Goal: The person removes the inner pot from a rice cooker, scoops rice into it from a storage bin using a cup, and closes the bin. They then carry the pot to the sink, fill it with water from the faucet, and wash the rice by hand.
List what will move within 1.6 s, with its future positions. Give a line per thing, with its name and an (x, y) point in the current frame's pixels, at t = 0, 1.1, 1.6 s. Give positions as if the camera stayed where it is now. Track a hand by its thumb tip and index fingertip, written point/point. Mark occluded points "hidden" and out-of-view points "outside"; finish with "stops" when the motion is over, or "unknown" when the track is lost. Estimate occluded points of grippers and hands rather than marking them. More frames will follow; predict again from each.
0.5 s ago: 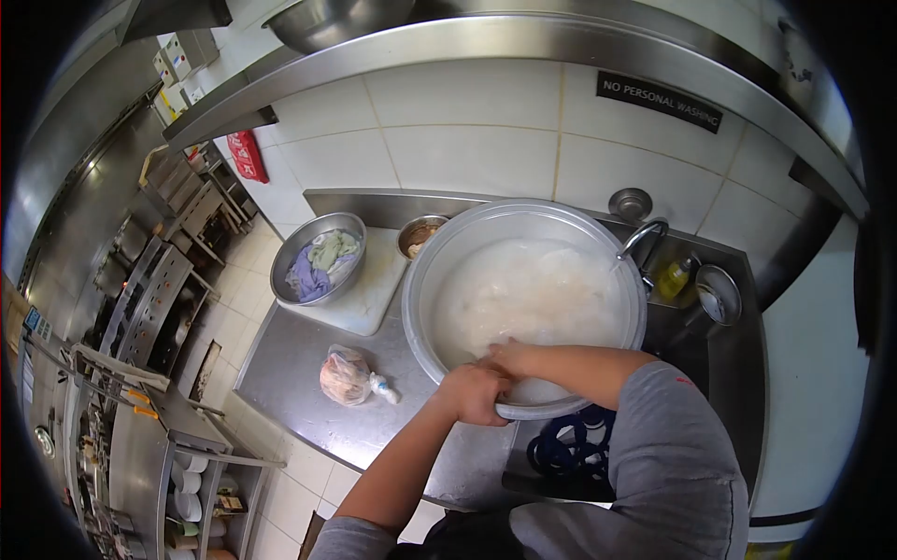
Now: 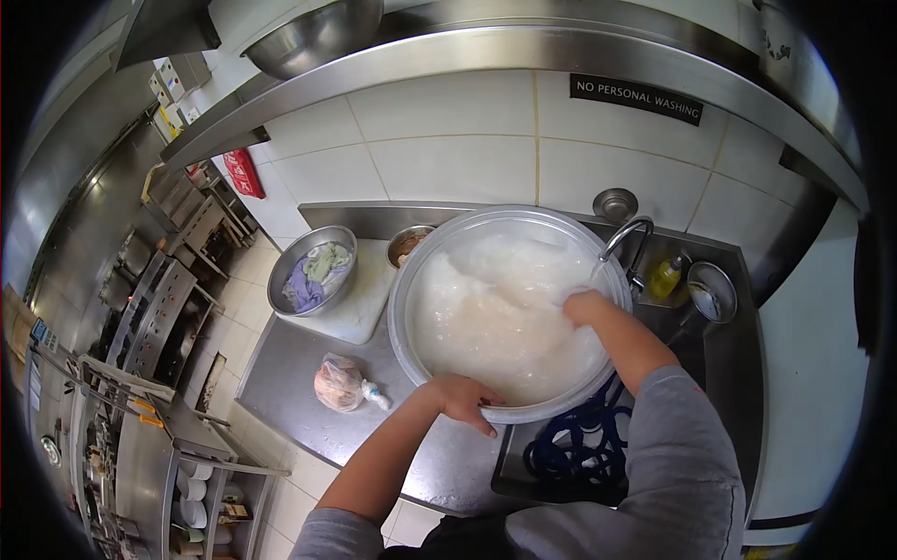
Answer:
large metal rice cooker inner pot: (507, 314) (516, 351) (481, 428)
left hand: (492, 428)/(497, 398) (409, 386)/(401, 378) (369, 455)/(366, 433)
right hand: (580, 329)/(574, 318) (622, 379)/(626, 354) (601, 459)/(610, 435)

